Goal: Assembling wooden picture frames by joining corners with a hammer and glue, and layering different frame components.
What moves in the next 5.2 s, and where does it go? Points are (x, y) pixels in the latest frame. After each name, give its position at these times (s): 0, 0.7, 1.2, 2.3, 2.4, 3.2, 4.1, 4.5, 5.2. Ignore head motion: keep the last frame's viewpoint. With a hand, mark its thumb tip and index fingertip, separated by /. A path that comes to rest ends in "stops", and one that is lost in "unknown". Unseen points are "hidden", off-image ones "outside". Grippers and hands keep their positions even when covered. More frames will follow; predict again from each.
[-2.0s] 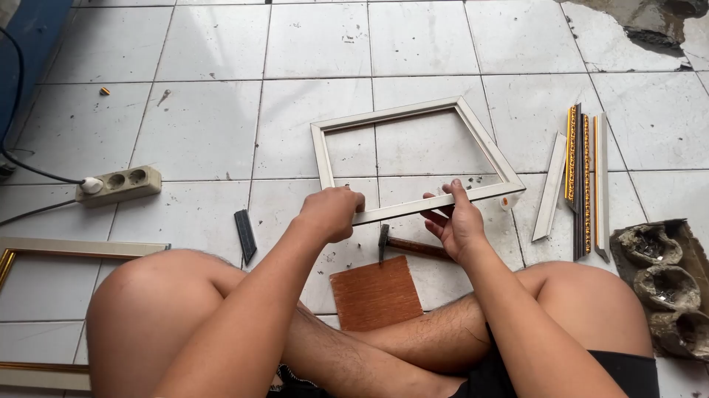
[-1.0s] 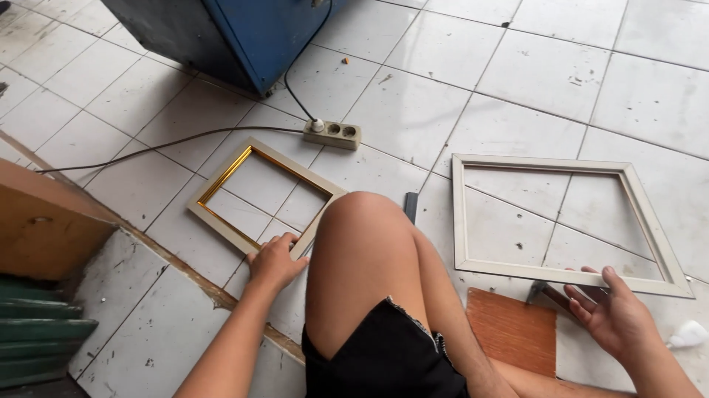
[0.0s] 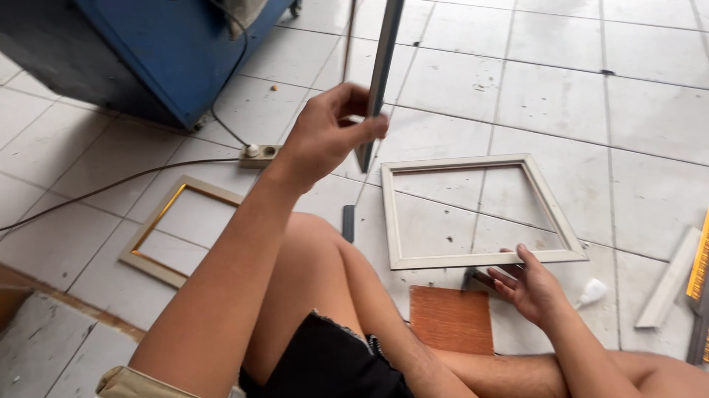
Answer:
plain off-white picture frame: (476, 210) (480, 211) (473, 209) (485, 202) (494, 197) (480, 179) (497, 158) stops
beige picture frame with gold trim: (369, 66) (467, 149) (264, 128) (195, 245) stops
left hand: (395, 127)/(383, 110) (389, 144)/(411, 155) (267, 162)/(270, 153) (304, 155)/(307, 152) (384, 153)/(387, 164) (418, 152)/(438, 173) (449, 230)/(446, 224) (437, 234)/(438, 228) (456, 237)/(457, 225)
right hand: (523, 247)/(503, 251) (532, 243)/(509, 249) (518, 247)/(508, 256) (540, 242)/(526, 239) (534, 238)/(523, 235) (580, 235)/(561, 241) (488, 270)/(490, 261) (456, 260)/(454, 256) (516, 238)/(514, 232)

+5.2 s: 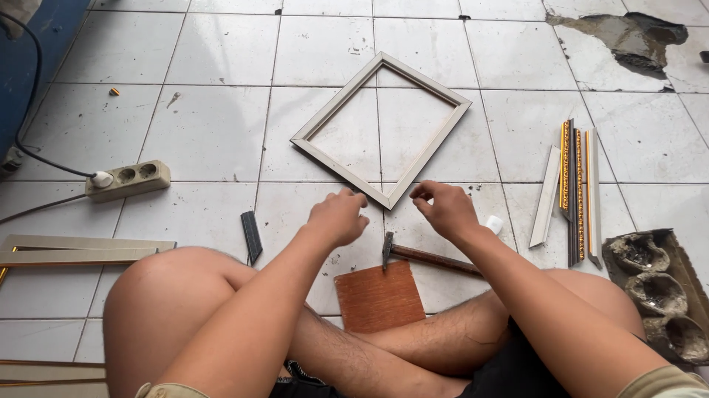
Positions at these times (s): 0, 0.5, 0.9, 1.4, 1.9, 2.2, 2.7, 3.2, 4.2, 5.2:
plain off-white picture frame: (382, 127) (384, 117) (381, 112) (381, 112) (380, 112) (379, 114) (380, 118) stops
small wooden-handled hammer: (427, 258) (427, 258) (427, 258) (427, 258) (427, 258) (427, 258) (419, 258) (444, 207) (454, 200) (421, 204)
left hand: (362, 219)/(361, 205) (388, 247)/(384, 233) (389, 245)/(382, 234) (392, 245)/(383, 233) (392, 246)/(384, 234) (390, 246)/(383, 234) (387, 244)/(381, 239) (368, 232)/(364, 229) (389, 232)/(395, 222) (391, 249)/(398, 217)
right hand: (418, 203)/(415, 197) (403, 192)/(392, 187) (390, 190)/(383, 167) (390, 191)/(387, 165) (389, 191)/(386, 165) (389, 192)/(389, 165) (406, 253)/(416, 242) (439, 210)/(440, 211) (445, 205)/(441, 204) (423, 217)/(421, 186)

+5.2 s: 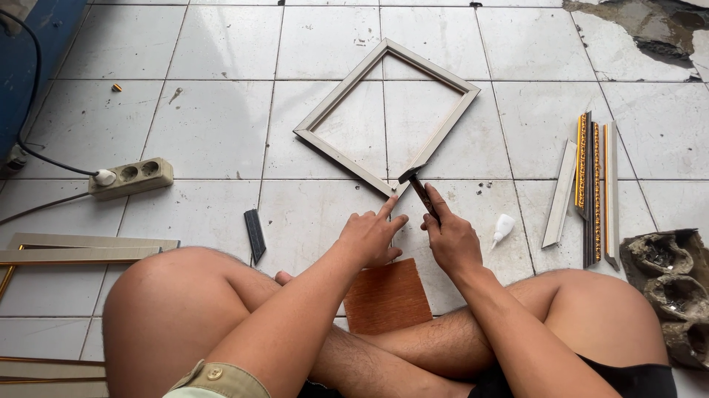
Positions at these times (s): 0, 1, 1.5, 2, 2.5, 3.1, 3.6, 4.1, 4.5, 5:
small wooden-handled hammer: (428, 203) (416, 205) (417, 203) (413, 208) (415, 205) (420, 191) (416, 192) (418, 193) (412, 204) (413, 198)
left hand: (397, 249)/(403, 217) (400, 257)/(385, 237) (405, 260)/(380, 239) stops
right hand: (430, 217)/(428, 185) (423, 221)/(413, 189) (425, 218)/(413, 187) (419, 222)/(406, 192) (420, 221)/(409, 189) (425, 208)/(418, 173) (420, 212)/(414, 177) (422, 212)/(416, 178) (419, 220)/(409, 187) (419, 217)/(411, 183)

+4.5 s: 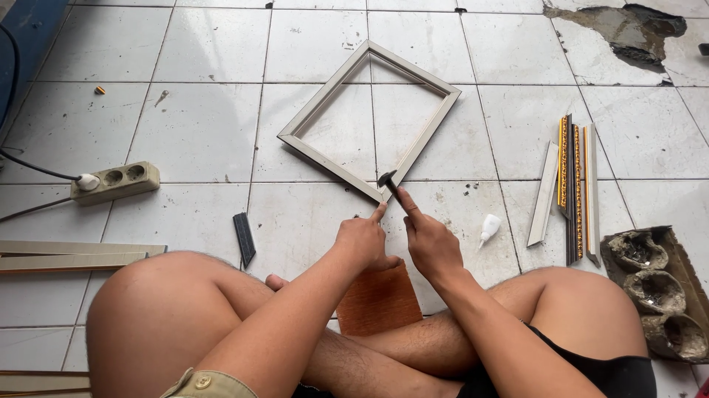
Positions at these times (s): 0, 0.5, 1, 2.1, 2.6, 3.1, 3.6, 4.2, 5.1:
small wooden-handled hammer: (402, 203) (403, 198) (405, 198) (424, 234) stops
left hand: (395, 259)/(371, 242) (395, 260)/(371, 243) (395, 261)/(372, 243) (360, 202)/(349, 219) (368, 217)/(364, 213) (388, 251)/(384, 226) (393, 253)/(385, 233) (395, 257)/(387, 237) (397, 259)/(387, 239)
right hand: (409, 220)/(399, 187) (409, 217)/(401, 183) (409, 217)/(404, 182) (359, 257)/(356, 255) (352, 251)/(354, 251) (400, 184)/(397, 179) (384, 190)/(374, 183) (383, 196)/(376, 172) (385, 202)/(382, 176)

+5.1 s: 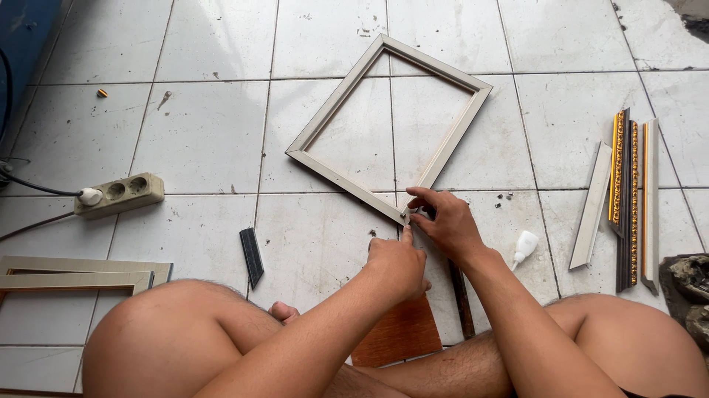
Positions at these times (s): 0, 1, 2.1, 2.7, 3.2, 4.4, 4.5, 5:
plain off-white picture frame: (390, 125) (392, 140) (392, 140) (392, 140) (393, 138) (390, 134) stops
small wooden-handled hammer: (454, 271) (456, 261) (457, 264) (472, 251) (444, 251) (432, 253) (427, 264) (429, 262)
left hand: (423, 281)/(412, 256) (400, 277)/(400, 265) (413, 264)/(394, 278) (420, 270)/(408, 263) (419, 272)/(402, 261) (423, 280)/(401, 266) stops
right hand: (411, 218)/(408, 189) (444, 260)/(461, 231) (450, 257)/(461, 236) (463, 240)/(473, 216) (446, 249)/(445, 212) (437, 252)/(429, 215) (433, 261)/(420, 225) (433, 262)/(423, 225)

